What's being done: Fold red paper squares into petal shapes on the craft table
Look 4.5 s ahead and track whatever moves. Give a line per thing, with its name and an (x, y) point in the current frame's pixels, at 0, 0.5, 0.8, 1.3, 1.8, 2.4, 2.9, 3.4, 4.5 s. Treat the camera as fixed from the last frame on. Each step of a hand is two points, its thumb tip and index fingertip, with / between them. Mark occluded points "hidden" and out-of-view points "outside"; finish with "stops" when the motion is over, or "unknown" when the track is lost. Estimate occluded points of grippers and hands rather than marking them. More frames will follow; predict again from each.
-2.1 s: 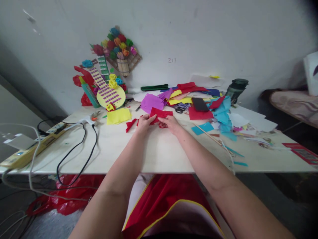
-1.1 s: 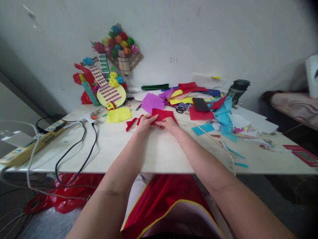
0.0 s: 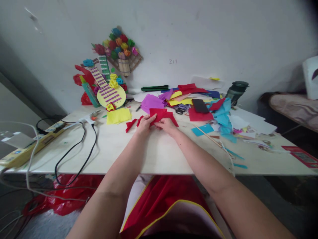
red paper square folded into a petal: (158, 115) (157, 115) (157, 115) (158, 117) (160, 120) (160, 123) stops
left hand: (158, 115)/(156, 117) (156, 115)/(155, 116) (156, 115)/(156, 117) (157, 116)/(157, 117) (159, 119)/(158, 119) (160, 122)/(160, 121) (159, 121)/(159, 118) (157, 121)/(158, 119) (161, 124)/(162, 118)
right hand: (153, 123)/(157, 126) (153, 122)/(156, 124) (156, 118)/(158, 123) (160, 115)/(162, 120) (164, 114)/(163, 116) (161, 121)/(163, 120) (163, 120)/(161, 117) (165, 122)/(161, 119) (161, 121)/(164, 123)

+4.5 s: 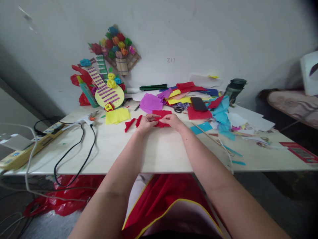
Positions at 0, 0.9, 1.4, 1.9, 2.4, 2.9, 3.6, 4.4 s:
left hand: (159, 123)/(160, 117) (159, 118)/(156, 123) (160, 120)/(155, 124) (159, 120)/(154, 123) (160, 121)/(156, 123) (159, 121)/(155, 124) (160, 121)/(157, 121) (159, 122)/(158, 121)

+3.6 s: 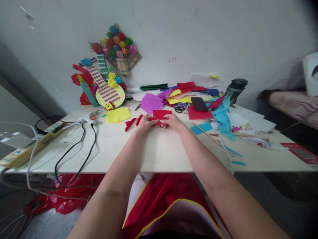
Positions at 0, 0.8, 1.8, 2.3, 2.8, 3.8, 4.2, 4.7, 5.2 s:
left hand: (160, 121)/(157, 120) (159, 122)/(158, 121) (155, 121)/(157, 118) (154, 120)/(157, 117) (153, 119)/(157, 118) (159, 120)/(156, 124) (159, 121)/(154, 125) (159, 121)/(153, 125) (158, 118)/(155, 122)
right hand: (158, 121)/(161, 121) (159, 121)/(162, 120) (162, 121)/(161, 118) (164, 120)/(162, 117) (162, 116)/(163, 118) (159, 121)/(159, 119) (159, 119)/(160, 120) (160, 118)/(164, 121) (162, 113)/(161, 119)

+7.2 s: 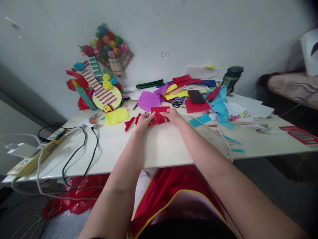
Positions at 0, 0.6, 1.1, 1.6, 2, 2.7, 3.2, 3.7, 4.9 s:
left hand: (155, 113)/(153, 119) (161, 119)/(157, 122) stops

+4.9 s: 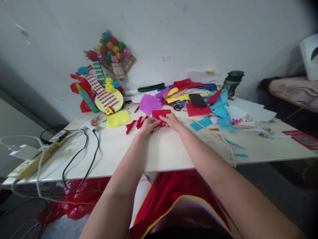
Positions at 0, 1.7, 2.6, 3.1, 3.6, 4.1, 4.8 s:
red paper square folded into a petal: (159, 125) (158, 127) (159, 126) (160, 123) (160, 122) (159, 122) (151, 109)
left hand: (162, 121)/(158, 124) (161, 123)/(158, 119) (161, 124)/(160, 120) (162, 124)/(159, 121) (162, 122)/(159, 123) (161, 119)/(158, 123) (148, 112)/(148, 115)
right hand: (158, 117)/(163, 122) (158, 118)/(163, 123) (161, 115)/(164, 120) (162, 114)/(162, 118) (162, 111)/(163, 114) (158, 115)/(162, 121) (160, 114)/(161, 116)

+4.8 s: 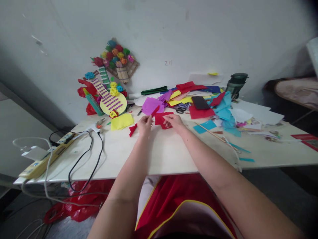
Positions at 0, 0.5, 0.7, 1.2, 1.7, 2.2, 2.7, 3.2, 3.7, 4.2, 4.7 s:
red paper square folded into a petal: (155, 112) (139, 116) (138, 119) (136, 126) stops
red paper square: (162, 119) (162, 119) (162, 119) (162, 119) (162, 119) (162, 118) (157, 121) (159, 121) (162, 123) (162, 128) (163, 132)
left hand: (151, 115)/(151, 118) (136, 119)/(137, 121) (137, 121)/(136, 121) (153, 120)/(153, 117) (158, 125)/(159, 120) (155, 116)/(157, 119) (156, 122)/(154, 120) (153, 120)/(154, 118) (154, 122)/(154, 119) (146, 113)/(156, 119) (159, 122)/(156, 124)
right hand: (163, 117)/(164, 118) (166, 116)/(166, 118) (166, 116)/(166, 119) (161, 127)/(162, 119) (165, 126)/(165, 126) (164, 119)/(164, 120) (157, 130)/(158, 131) (167, 112)/(167, 113) (167, 118)/(168, 117) (165, 120)/(168, 120) (164, 123)/(167, 121)

